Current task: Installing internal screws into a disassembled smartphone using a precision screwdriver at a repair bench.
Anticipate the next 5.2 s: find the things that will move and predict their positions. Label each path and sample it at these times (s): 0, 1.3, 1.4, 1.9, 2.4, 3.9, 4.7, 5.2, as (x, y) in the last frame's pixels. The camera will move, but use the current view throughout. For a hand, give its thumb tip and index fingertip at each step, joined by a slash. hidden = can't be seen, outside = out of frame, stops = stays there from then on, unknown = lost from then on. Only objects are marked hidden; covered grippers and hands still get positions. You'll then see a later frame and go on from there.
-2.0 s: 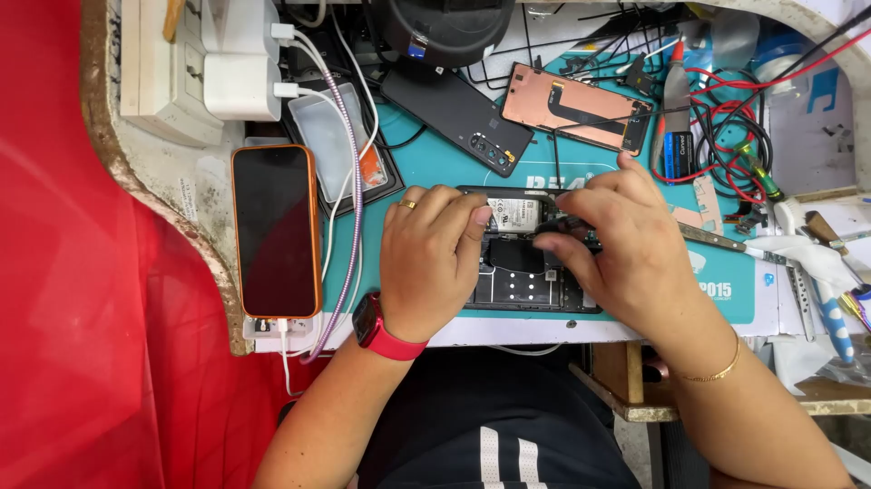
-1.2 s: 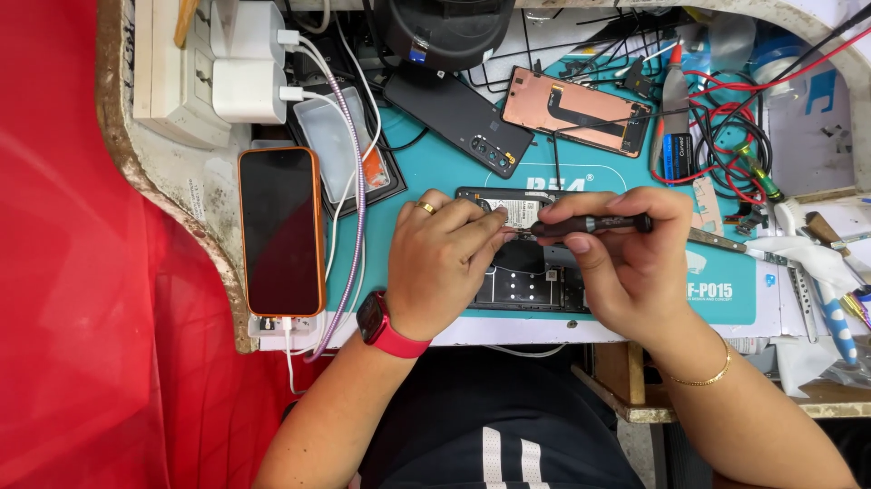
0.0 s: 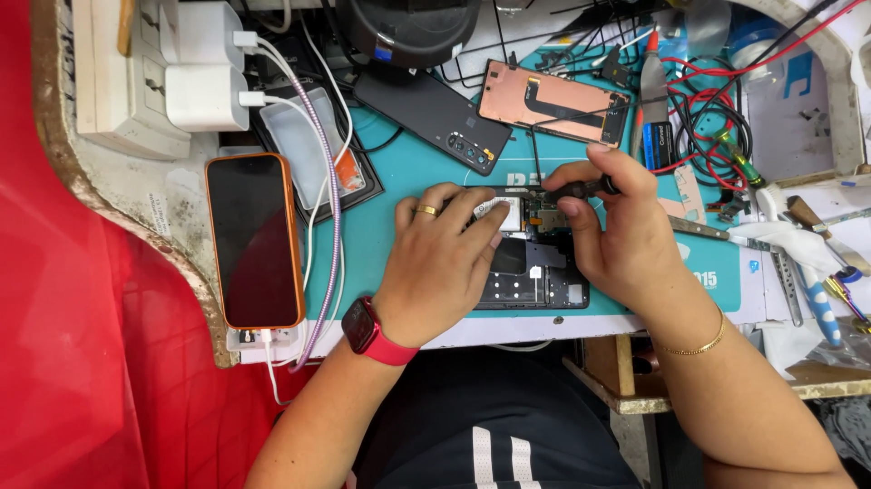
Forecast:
black precision screwdriver: (578, 190) (559, 185) (548, 194) (557, 188) (563, 185) (555, 172) stops
left hand: (492, 235)/(505, 209) (512, 248)/(519, 204) (517, 252)/(523, 210) (514, 254)/(524, 211) (488, 232)/(495, 208) (518, 258)/(522, 216) stops
right hand: (574, 200)/(592, 158) (541, 196)/(559, 167) (553, 203)/(538, 181) (529, 202)/(564, 164) (527, 205)/(570, 169) (538, 191)/(540, 188) (533, 187)/(552, 188) (533, 188)/(553, 190)

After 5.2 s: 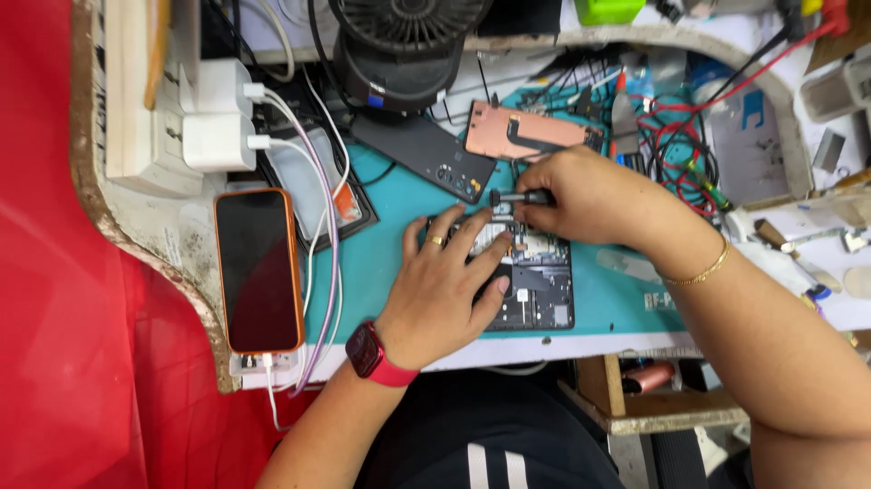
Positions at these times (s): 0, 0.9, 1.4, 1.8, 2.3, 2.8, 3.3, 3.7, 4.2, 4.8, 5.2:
black precision screwdriver: (535, 197) (661, 268) (672, 284) (686, 286) stops
left hand: (503, 279)/(506, 238) (523, 297)/(527, 249) (427, 262)/(437, 259) (377, 264)/(357, 259) (400, 271)/(387, 260) (398, 264)/(403, 254) (422, 265)/(422, 252) (519, 263)/(529, 250) (538, 262)/(546, 246) (551, 270)/(555, 261) (550, 273)/(555, 260)
right hand: (519, 214)/(537, 216) (669, 284)/(666, 257) (664, 273)/(668, 252) (559, 156)/(545, 143) (595, 123)/(586, 112) (602, 101)/(606, 94) (622, 187)/(620, 184) (584, 261)/(577, 259) (585, 260)/(570, 252) (598, 254)/(572, 243) (600, 244)/(569, 227)

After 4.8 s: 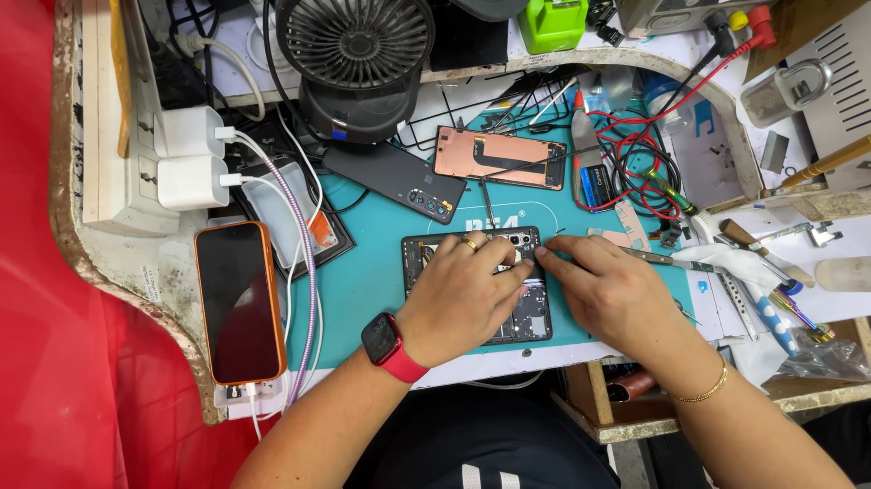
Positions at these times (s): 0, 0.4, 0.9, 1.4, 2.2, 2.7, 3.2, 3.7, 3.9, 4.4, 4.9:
black precision screwdriver: (648, 292) (648, 292) (648, 292) (648, 292) (648, 292) (648, 292) (648, 292) (648, 292) (648, 292) (652, 287) (615, 213)
left hand: (520, 285)/(525, 276) (519, 287)/(525, 274) (517, 289)/(522, 269) (513, 297)/(519, 279) (493, 298)/(513, 285) (498, 305)/(512, 285) (505, 310)/(512, 285) (509, 317)/(516, 280) (506, 311)/(513, 272) (526, 325)/(529, 268) (523, 352)/(471, 344)
right hand: (567, 266)/(541, 257) (569, 256)/(537, 241) (573, 267)/(550, 263) (569, 285)/(567, 307) (567, 304)/(559, 311) (559, 307)/(551, 308) (555, 292)/(550, 304) (558, 283)/(550, 300) (564, 275)/(559, 300) (645, 294)/(652, 271) (610, 213)/(625, 201)

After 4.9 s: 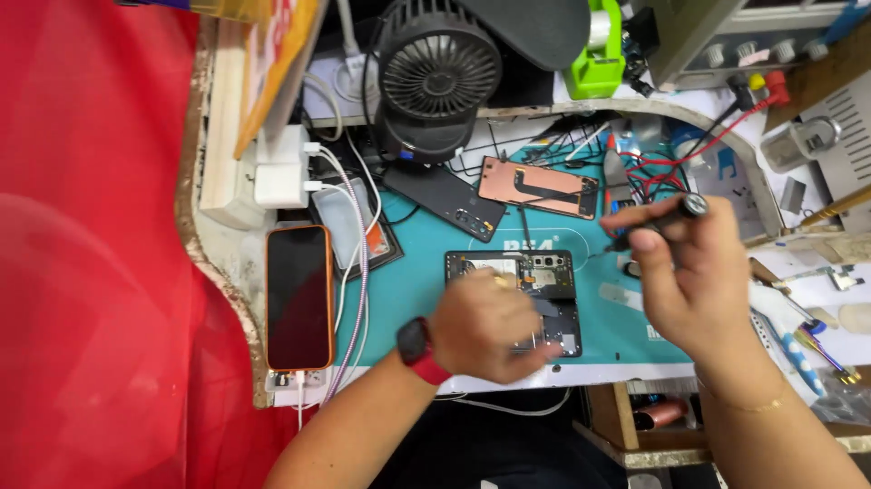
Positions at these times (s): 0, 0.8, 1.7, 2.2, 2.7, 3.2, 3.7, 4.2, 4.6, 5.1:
black precision screwdriver: (651, 227) (337, 250) (512, 200) (623, 256) (628, 256) (627, 255) (628, 254) (612, 256) (594, 244) (604, 242)
left hand: (562, 348)/(512, 342) (557, 426)/(518, 372) (468, 267)/(472, 248) (552, 285)/(559, 266) (551, 279)/(551, 275) (548, 276)/(551, 273) (547, 273)/(551, 269) (532, 258)/(538, 247) (537, 269)/(542, 262) (532, 264)/(536, 260)
right hand: (645, 229)/(658, 220) (384, 233)/(369, 234) (543, 194)/(547, 161) (635, 262)/(646, 240) (641, 262)/(649, 242) (643, 264)/(653, 244) (639, 263)/(650, 242) (604, 265)/(615, 232) (571, 260)/(573, 227) (579, 257)/(589, 231)

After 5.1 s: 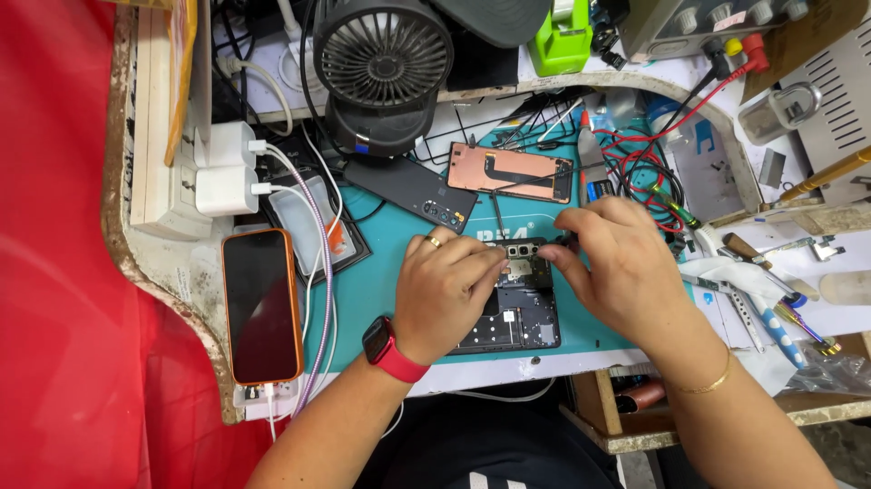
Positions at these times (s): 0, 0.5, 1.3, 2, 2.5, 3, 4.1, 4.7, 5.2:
black precision screwdriver: (566, 242) (564, 245) (582, 249) (564, 262) (544, 269) (550, 268) (578, 257) (589, 253) (558, 270)
left hand: (502, 260)/(506, 255) (504, 260)/(505, 256) (509, 264)/(512, 264) (494, 249)/(494, 241) (488, 243)/(485, 258) (492, 248)/(489, 254) (513, 267)/(513, 265) (491, 254)/(499, 221) (467, 246)/(485, 221)
right hand: (551, 249)/(560, 221) (544, 255)/(558, 227) (569, 258)/(601, 238) (552, 267)/(561, 240) (535, 280)/(538, 255) (532, 281)/(548, 252) (568, 265)/(597, 245) (579, 259)/(595, 221) (550, 280)/(554, 250)

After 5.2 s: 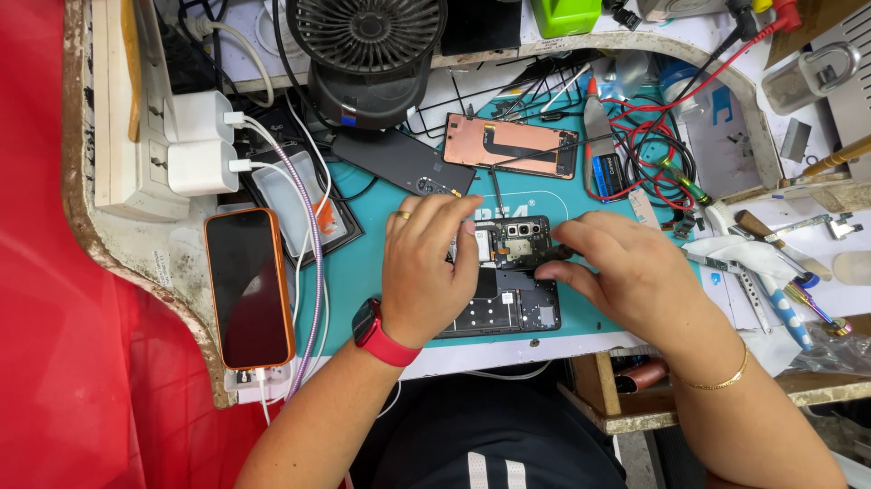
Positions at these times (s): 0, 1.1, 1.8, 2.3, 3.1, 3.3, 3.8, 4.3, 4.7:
black precision screwdriver: (561, 253) (558, 256) (565, 247) (473, 206) (381, 243) (363, 250) (342, 159) (330, 190) (321, 188)
left hand: (464, 226)/(483, 200) (496, 276)/(521, 273) (497, 281)/(524, 270) (521, 299)/(524, 282) (518, 301)/(511, 293) (519, 302)/(512, 294) (516, 303)/(515, 289) (523, 306)/(518, 293) (524, 308)/(515, 295)
right hand: (552, 263)/(557, 231) (548, 265)/(566, 244) (557, 263)/(556, 237) (501, 215)/(500, 213) (350, 240)/(347, 235) (359, 224)/(337, 223) (319, 170)/(324, 159) (324, 213)/(318, 183) (316, 208)/(307, 184)

